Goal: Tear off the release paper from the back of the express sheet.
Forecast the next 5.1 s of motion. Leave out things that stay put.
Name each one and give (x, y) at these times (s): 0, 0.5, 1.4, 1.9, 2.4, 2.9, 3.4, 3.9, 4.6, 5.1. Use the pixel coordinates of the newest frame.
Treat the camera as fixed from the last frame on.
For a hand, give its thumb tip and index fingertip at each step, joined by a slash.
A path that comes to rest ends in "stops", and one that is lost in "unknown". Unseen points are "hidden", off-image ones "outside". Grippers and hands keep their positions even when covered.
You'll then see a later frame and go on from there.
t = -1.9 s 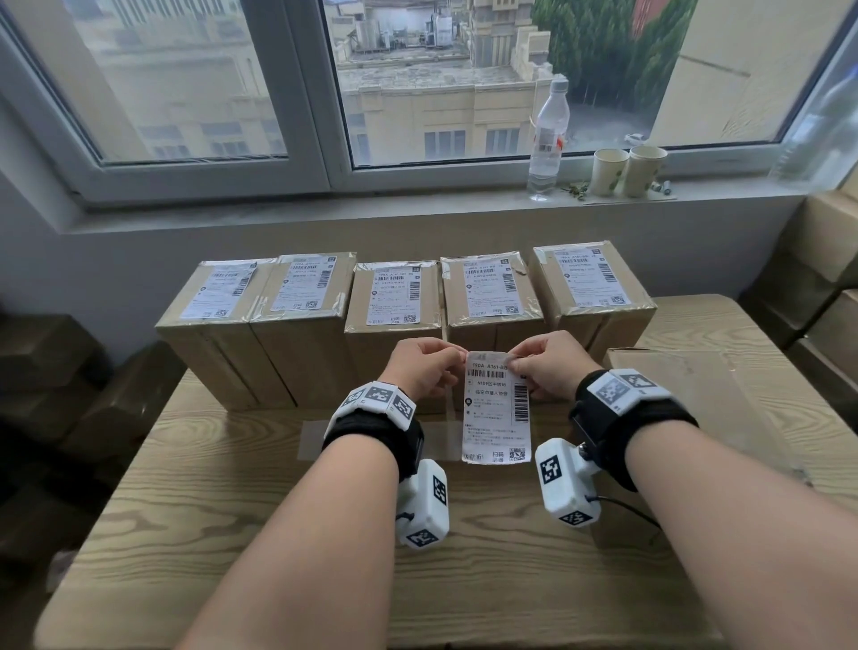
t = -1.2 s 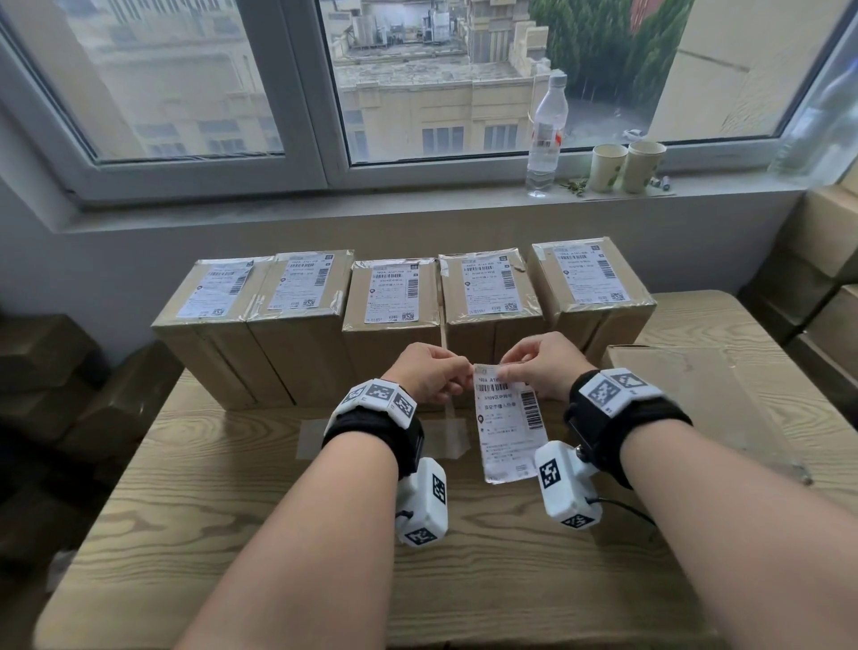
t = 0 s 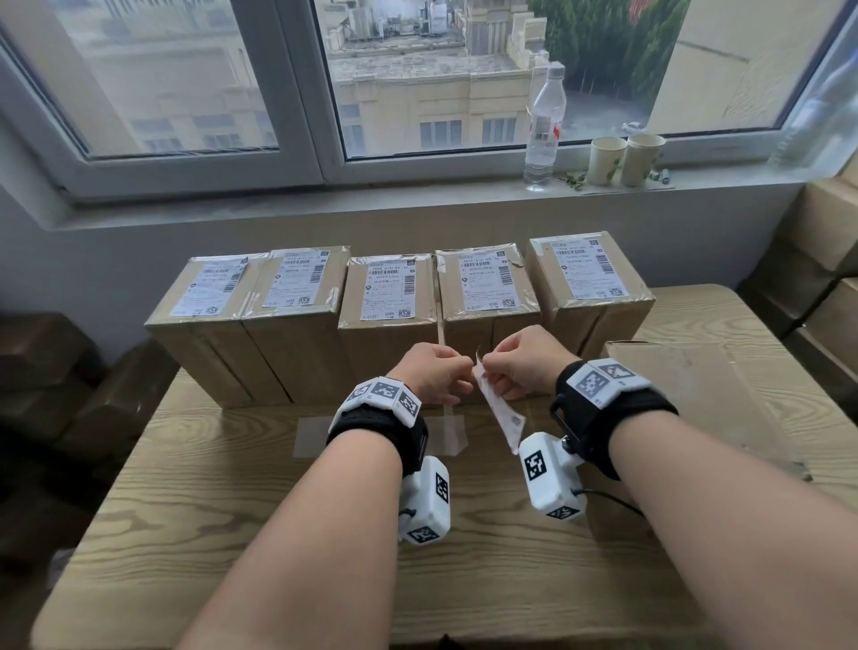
white printed express sheet: (501, 406) (497, 404) (475, 400) (482, 399) (482, 388) (476, 394) (476, 387) (487, 364) (444, 383) (422, 394)
translucent release paper: hidden hidden hidden hidden hidden hidden hidden (451, 365) (393, 463) (390, 466)
left hand: (472, 369)/(475, 373) (455, 366)/(460, 369) (472, 368)/(467, 370) (467, 369)/(471, 370) (488, 359)/(479, 369) (489, 359)/(477, 364) (477, 351)/(472, 359) (437, 354)/(435, 362) (376, 391)/(375, 400) unknown
right hand: (484, 365)/(484, 380) (489, 361)/(486, 373) (491, 363)/(485, 373) (493, 374)/(498, 376) (488, 380)/(491, 376) (474, 346)/(469, 367) (483, 360)/(484, 364) (503, 354)/(502, 353) (503, 358)/(503, 359) (489, 368)/(490, 361)

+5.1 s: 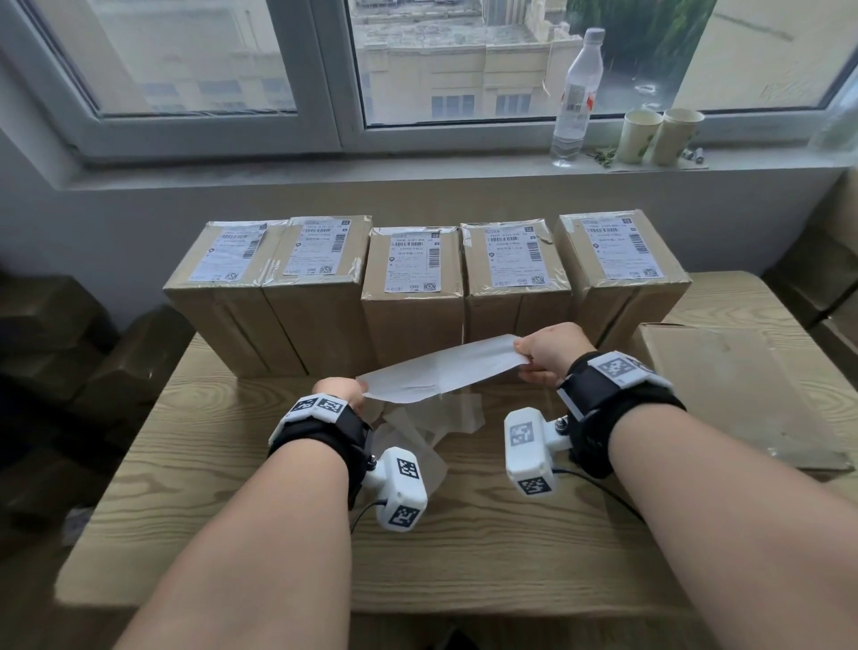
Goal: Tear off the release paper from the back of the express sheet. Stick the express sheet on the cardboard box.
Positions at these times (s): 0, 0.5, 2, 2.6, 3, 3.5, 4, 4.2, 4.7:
white printed express sheet: (444, 370) (511, 344) (572, 303) (734, 344) (736, 376) (740, 387) (737, 387) (731, 386) (716, 382)
translucent release paper: (409, 440) (408, 444) hidden (378, 440) stops
right hand: (514, 346)/(516, 339) (544, 325)/(550, 323) (608, 323)/(626, 309) (767, 376)/(759, 340) (773, 428)/(742, 366) (771, 440)/(749, 360) (765, 420)/(751, 360) (752, 404)/(735, 347) (719, 392)/(712, 329)

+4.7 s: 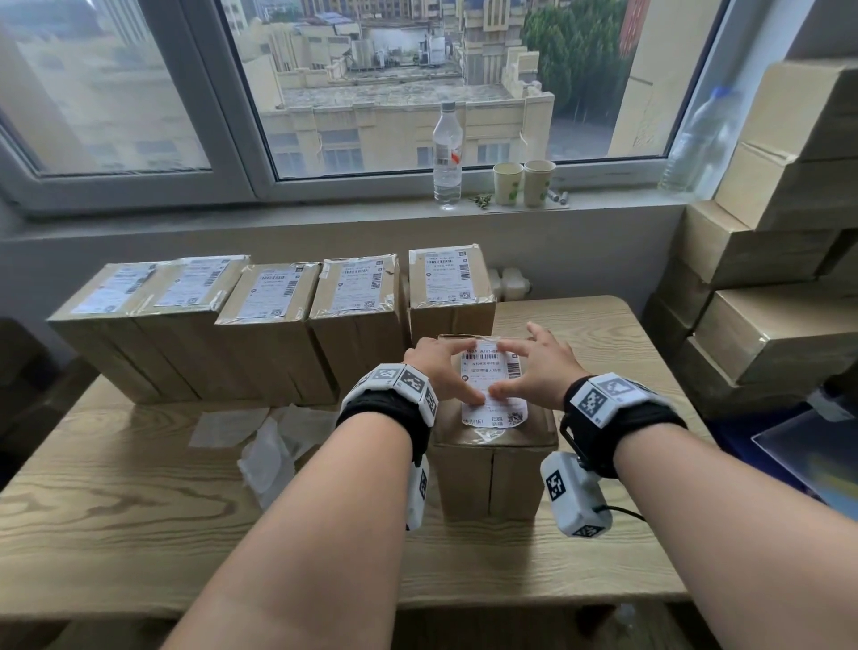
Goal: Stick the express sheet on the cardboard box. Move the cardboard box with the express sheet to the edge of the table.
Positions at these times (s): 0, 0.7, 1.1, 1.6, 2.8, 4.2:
white printed express sheet: (492, 383) (491, 386) (491, 384) (531, 377) (543, 250) (536, 259)
brown cardboard box: (492, 434) (492, 434) (493, 433) (530, 431) (542, 298) (538, 306)
left hand: (483, 402)/(472, 342) (468, 431)/(452, 346) (473, 414)/(451, 346) (495, 397)/(491, 367) (522, 279)/(504, 250) (488, 272)/(497, 268)
right hand: (486, 390)/(498, 340) (526, 429)/(514, 347) (507, 416)/(514, 348) (545, 392)/(551, 384) (561, 271)/(569, 243) (552, 276)/(554, 254)

